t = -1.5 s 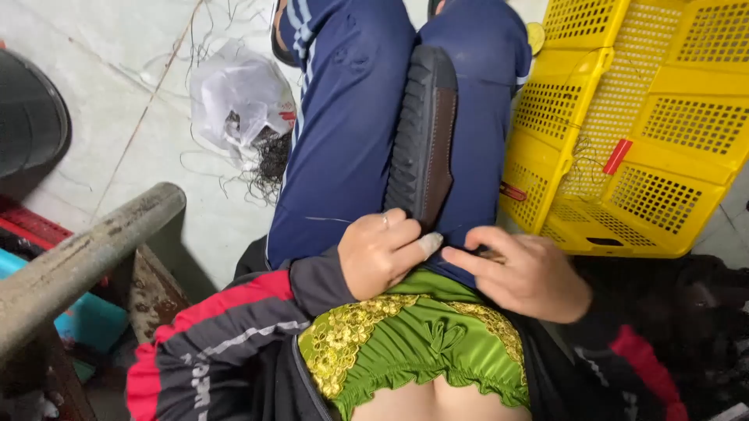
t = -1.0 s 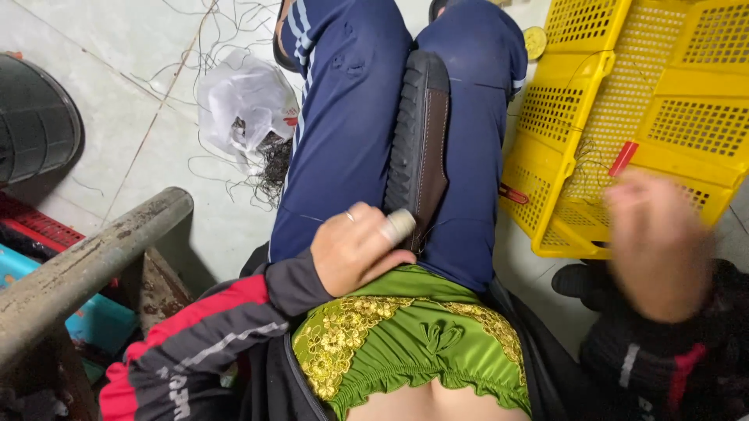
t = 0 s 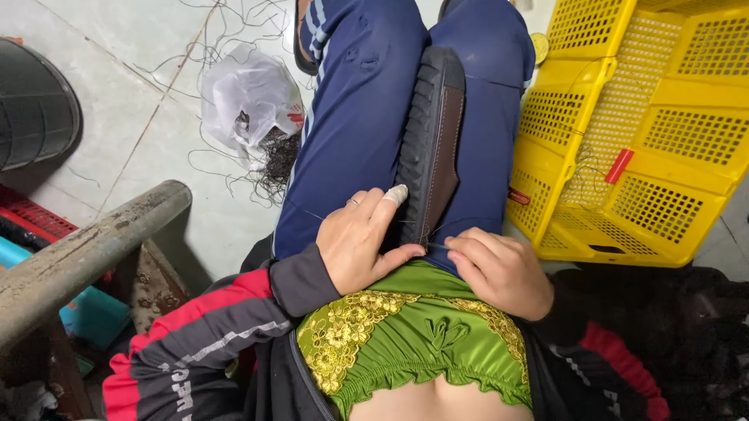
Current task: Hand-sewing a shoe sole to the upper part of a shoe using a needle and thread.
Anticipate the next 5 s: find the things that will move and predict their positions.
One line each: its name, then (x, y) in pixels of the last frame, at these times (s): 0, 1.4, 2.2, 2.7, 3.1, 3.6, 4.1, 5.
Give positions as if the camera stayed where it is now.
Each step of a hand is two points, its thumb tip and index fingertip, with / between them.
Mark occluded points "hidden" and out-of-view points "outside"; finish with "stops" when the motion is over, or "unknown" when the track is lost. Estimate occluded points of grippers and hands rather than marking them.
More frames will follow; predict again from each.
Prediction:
sewing awl needle: (441, 246) (469, 228) (445, 232) (507, 234) (491, 246) (472, 261) (470, 228) (442, 224)
dark sewing thread: (311, 214) (483, 155) (480, 169) (330, 220) (330, 219) (442, 242) hidden hidden
left hand: (421, 250)/(403, 186) (418, 238)/(420, 164) (408, 245)/(423, 240) (430, 242)/(459, 215) (419, 255)/(423, 249) (416, 229)/(426, 241) (345, 80)/(328, 107) (425, 255)/(392, 243)
right hand: (455, 251)/(446, 244) (468, 241)/(443, 217) (441, 239)/(440, 214) (513, 248)/(481, 232) (596, 248)/(581, 217) (471, 268)/(460, 260) (467, 239)/(442, 218) (445, 238)/(438, 210)

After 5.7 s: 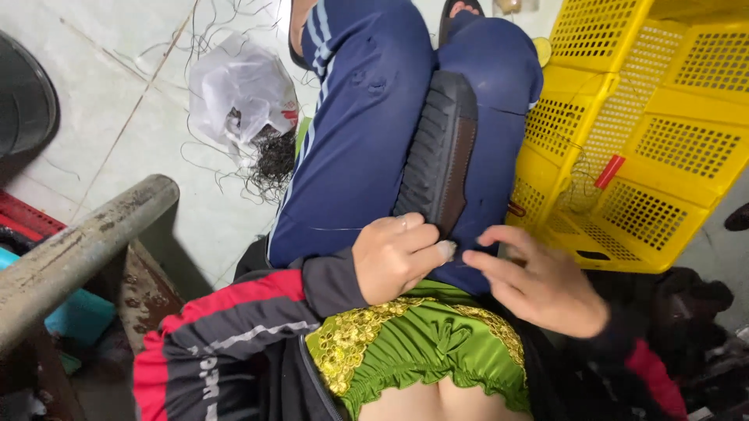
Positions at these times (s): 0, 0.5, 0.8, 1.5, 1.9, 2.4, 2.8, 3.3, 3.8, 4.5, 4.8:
brown shoe with black sole: (439, 161) (448, 165) (448, 166) (449, 170) (449, 179) (450, 166) (441, 164) (444, 168) (453, 168) (456, 169) (455, 179)
sewing awl needle: (482, 249) (464, 241) (453, 236) (487, 266) (487, 261) (478, 229) (472, 232) (466, 236) (460, 240) (487, 268) (492, 251)
dark sewing thread: (328, 228) (463, 238) (345, 224) (444, 237) (463, 206) hidden hidden hidden (346, 222) (458, 244) (485, 191)
left hand: (441, 253)/(452, 244) (412, 265)/(411, 257) (430, 258)/(424, 257) (419, 238)/(424, 248) (444, 101)/(461, 147) (431, 249)/(433, 172) (430, 250)/(428, 174) (425, 243)/(421, 213) (436, 257)/(435, 258) (441, 240)/(444, 253) (470, 83)/(479, 137)
right hand: (496, 276)/(471, 252) (633, 213)/(640, 197) (469, 243)/(457, 231) (466, 271)/(465, 229) (468, 251)/(453, 244) (484, 237)/(450, 217) (448, 231)/(439, 217) (467, 241)/(452, 217) (478, 249)/(463, 237) (482, 267)/(468, 253) (473, 245)/(461, 238)

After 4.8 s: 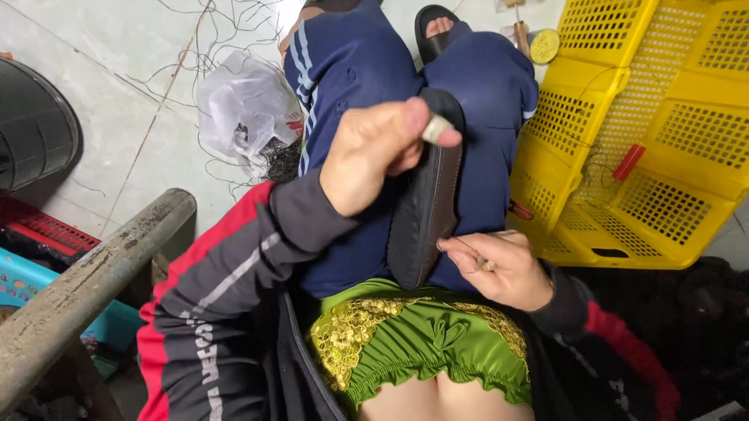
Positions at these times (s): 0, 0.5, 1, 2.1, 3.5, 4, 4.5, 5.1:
brown shoe with black sole: (426, 189) (426, 174) (425, 179) (414, 170) (425, 172) (422, 176) (422, 180) (418, 191)
sewing awl needle: (475, 257) (482, 214) (469, 235) (517, 230) hidden (483, 270) (467, 227) hidden
dark sewing thread: (444, 205) (463, 221) (475, 185) (313, 229) (471, 235) (433, 244) (381, 209) (321, 169)
left hand: (414, 100)/(434, 151) (433, 267)/(419, 176) (419, 263)/(416, 183) (427, 246)/(433, 201) (418, 253)/(404, 230) (408, 203)/(433, 222) (329, 137)/(331, 87) (422, 249)/(416, 164)
right hand: (456, 252)/(444, 246) (500, 226)/(492, 210) (473, 247)/(441, 221) (524, 248)/(479, 219) (692, 290)/(687, 300) (463, 267)/(452, 254) (469, 244)/(442, 217) (445, 229)/(425, 210)

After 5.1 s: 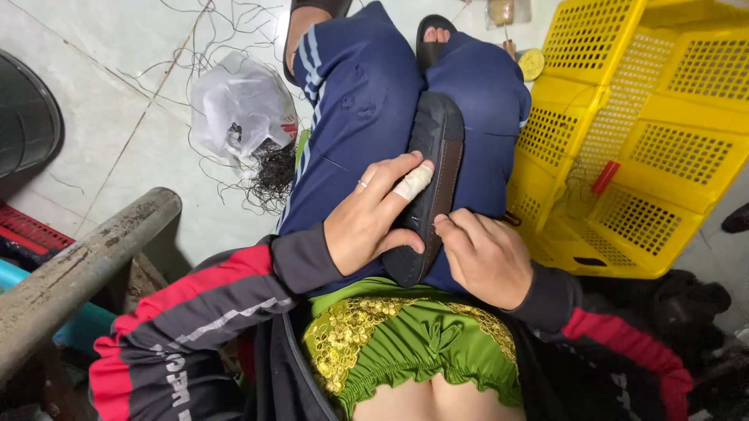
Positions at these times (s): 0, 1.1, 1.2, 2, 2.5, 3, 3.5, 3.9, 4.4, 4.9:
brown shoe with black sole: (433, 189) (422, 183) (423, 183) (435, 164) (445, 171) (456, 167) (456, 167) (456, 167) (442, 177) (443, 177)
sewing awl needle: hidden hidden hidden (505, 223) (501, 240) (496, 259) (473, 206) (491, 225) (475, 241) (481, 217)
dark sewing thread: (334, 164) hidden hidden (463, 221) (465, 223) (468, 226) (466, 208) (460, 196) (448, 189) (349, 161)
left hand: (428, 250)/(429, 164) (418, 246)/(419, 166) (419, 246)/(414, 175) (435, 237)/(449, 197) (439, 248)/(432, 235) (440, 208)/(457, 222) (427, 184)/(444, 209) (410, 188)/(431, 207) (415, 102)/(437, 139) (428, 238)/(431, 155)
right hand: (448, 232)/(431, 212) (448, 228)/(425, 204) (444, 227)/(428, 203) (529, 246)/(498, 215) (599, 217)/(612, 212) (483, 251)/(472, 240) (503, 191)/(492, 186) (475, 224)/(487, 177) (456, 227)/(444, 221) (480, 224)/(446, 203)

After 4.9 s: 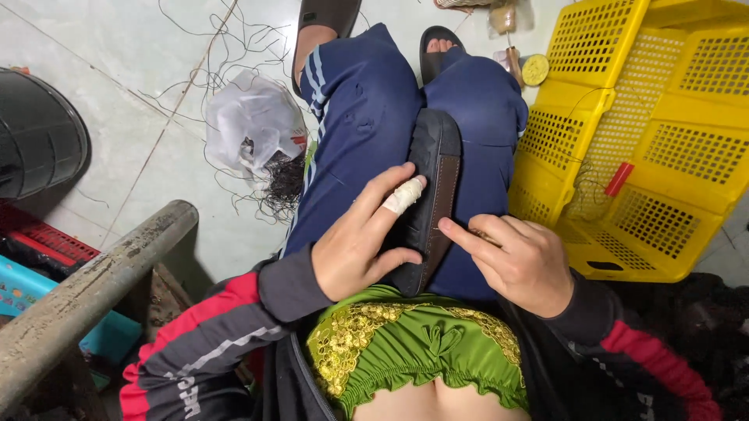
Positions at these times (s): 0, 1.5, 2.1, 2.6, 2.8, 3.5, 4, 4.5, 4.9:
brown shoe with black sole: (428, 201) (425, 171) (426, 180) (414, 198) (419, 190) (407, 190) (399, 176) (400, 168) (412, 164)
sewing awl needle: (476, 233) (459, 235) (469, 247) (479, 257) (466, 247) (450, 226) (437, 225) (485, 240) (448, 220)
dark sewing thread: (342, 185) (339, 213) (434, 223) (439, 208) (408, 201) (324, 183) (324, 197) (324, 211) (336, 207)
left hand: (421, 256)/(420, 177) (423, 242)/(429, 234) (423, 243)/(396, 197) (412, 130)/(440, 161) (386, 54)/(410, 105) (412, 237)/(408, 170) (392, 231)/(404, 227) (417, 230)/(436, 207) (432, 232)/(438, 230)
right hand: (476, 239)/(441, 220) (473, 244)/(466, 227) (479, 237)/(480, 197) (455, 250)/(446, 241) (447, 236)/(437, 223) (454, 232)/(429, 210) (438, 232)/(435, 203) (498, 257)/(467, 232) (466, 227)/(452, 216)

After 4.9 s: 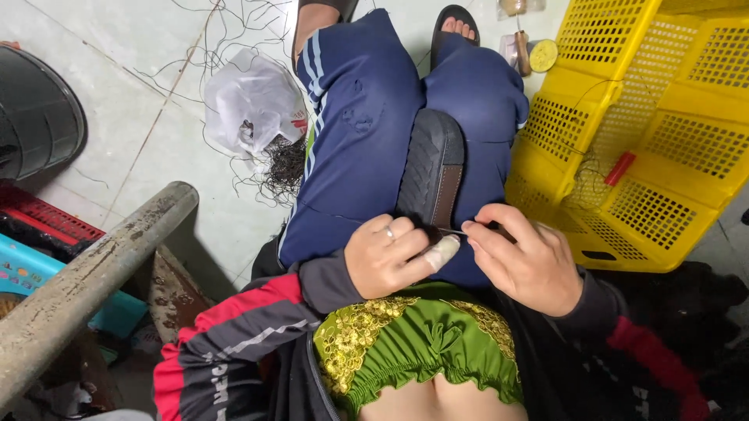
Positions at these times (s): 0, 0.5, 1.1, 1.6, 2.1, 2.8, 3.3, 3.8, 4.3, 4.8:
brown shoe with black sole: (431, 187) (436, 192) (429, 201) (430, 204) (431, 206) (423, 192) (419, 186) (425, 195) (428, 188) (428, 189)
sewing awl needle: (458, 232) (465, 240) (474, 250) (476, 227) (477, 231) (449, 228) (524, 222) (488, 222) (451, 222) hidden
dark sewing thread: (342, 216) (479, 223) (453, 199) (392, 189) (340, 181) (331, 203) (325, 219) (471, 220) (331, 213) (437, 216)
left hand: (444, 249)/(449, 246) (433, 248)/(425, 222) (431, 137)/(432, 182) (393, 209)/(411, 150) (425, 250)/(425, 179) (409, 258)/(406, 254) (432, 239)/(450, 202) (414, 257)/(417, 246) (430, 238)/(420, 234) (424, 237)/(391, 196)
right hand: (477, 239)/(462, 227) (565, 218)/(568, 198) (463, 246)/(445, 239) (482, 235)/(456, 216) (480, 238)/(447, 217) (445, 236)/(452, 215) (520, 243)/(481, 211) (519, 234)/(511, 225) (470, 229)/(461, 216) (520, 225)/(516, 190)

